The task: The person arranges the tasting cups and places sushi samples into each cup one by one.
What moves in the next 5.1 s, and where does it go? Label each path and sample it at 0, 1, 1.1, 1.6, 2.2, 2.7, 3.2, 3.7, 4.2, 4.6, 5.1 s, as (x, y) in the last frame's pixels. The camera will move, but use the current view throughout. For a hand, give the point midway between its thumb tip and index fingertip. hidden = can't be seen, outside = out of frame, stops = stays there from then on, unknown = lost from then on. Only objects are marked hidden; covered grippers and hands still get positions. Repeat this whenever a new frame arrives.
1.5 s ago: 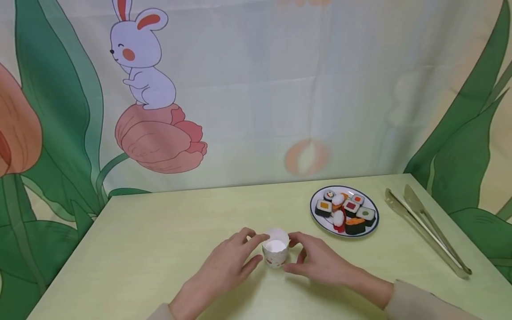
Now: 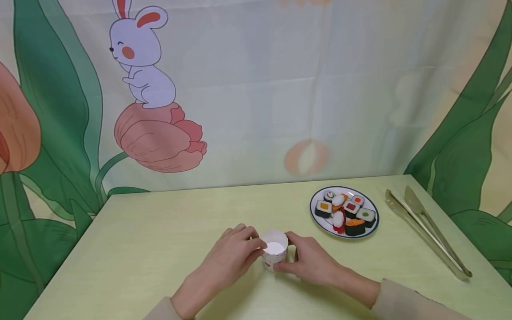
small white patterned paper cup: (275, 245) (274, 242) (274, 241) (272, 236) (270, 231) (264, 227) (256, 220) (246, 221) (235, 222) (225, 222) (217, 223)
left hand: (256, 241) (258, 240) (258, 239) (256, 233) (254, 229) (250, 225) (242, 219) (233, 220) (223, 220) (216, 220) (209, 220)

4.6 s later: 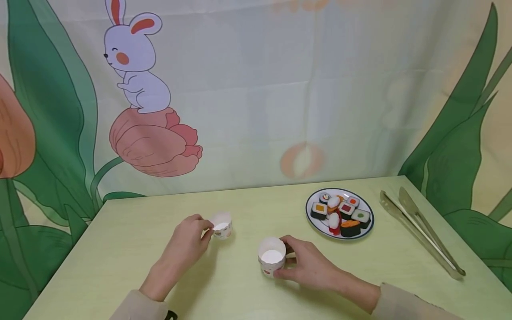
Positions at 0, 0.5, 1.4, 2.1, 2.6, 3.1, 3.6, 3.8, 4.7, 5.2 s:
small white patterned paper cup: (221, 225) (213, 226) (204, 226) stops
left hand: (213, 224) (205, 223) (197, 223) (197, 222) (199, 224) (200, 226) (201, 223) (204, 220) (233, 227) (248, 239)

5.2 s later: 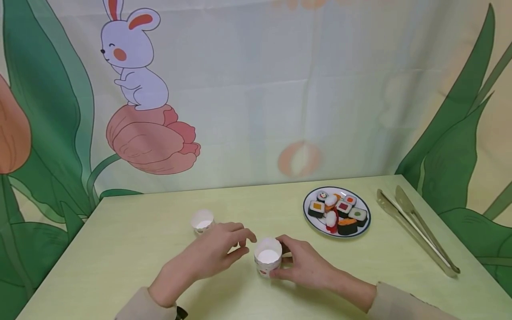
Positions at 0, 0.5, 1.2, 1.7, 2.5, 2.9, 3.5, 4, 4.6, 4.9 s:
small white patterned paper cup: (268, 252) (268, 252) (269, 252) (269, 253) (269, 248) (268, 244) (265, 239) (262, 237) (255, 226) (249, 223)
left hand: (245, 237) (251, 248) (250, 251) (250, 250) (251, 243) (250, 240) (248, 236) (246, 233) (240, 224) (235, 221)

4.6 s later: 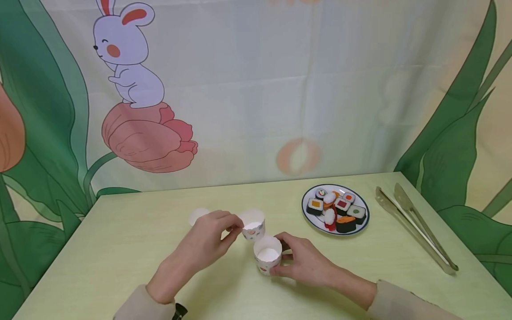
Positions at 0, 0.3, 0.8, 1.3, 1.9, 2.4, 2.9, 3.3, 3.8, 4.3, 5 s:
small white patterned paper cup: (253, 225) (247, 222) (237, 220) (231, 218) stops
left hand: (238, 223) (232, 220) (226, 218) (221, 216) (219, 215) (220, 216) (220, 214) (219, 212) (233, 219) (244, 229) (252, 245)

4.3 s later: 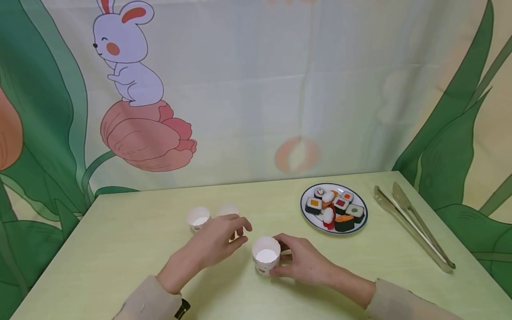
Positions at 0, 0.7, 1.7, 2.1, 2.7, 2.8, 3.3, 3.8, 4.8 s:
small white patterned paper cup: (266, 252) (266, 252) (272, 251) (271, 250) (272, 248) (272, 247) (272, 240) (268, 229) (258, 217)
left hand: (243, 227) (251, 243) (253, 247) (252, 245) (253, 242) (254, 241) (253, 235) (251, 228) (244, 217)

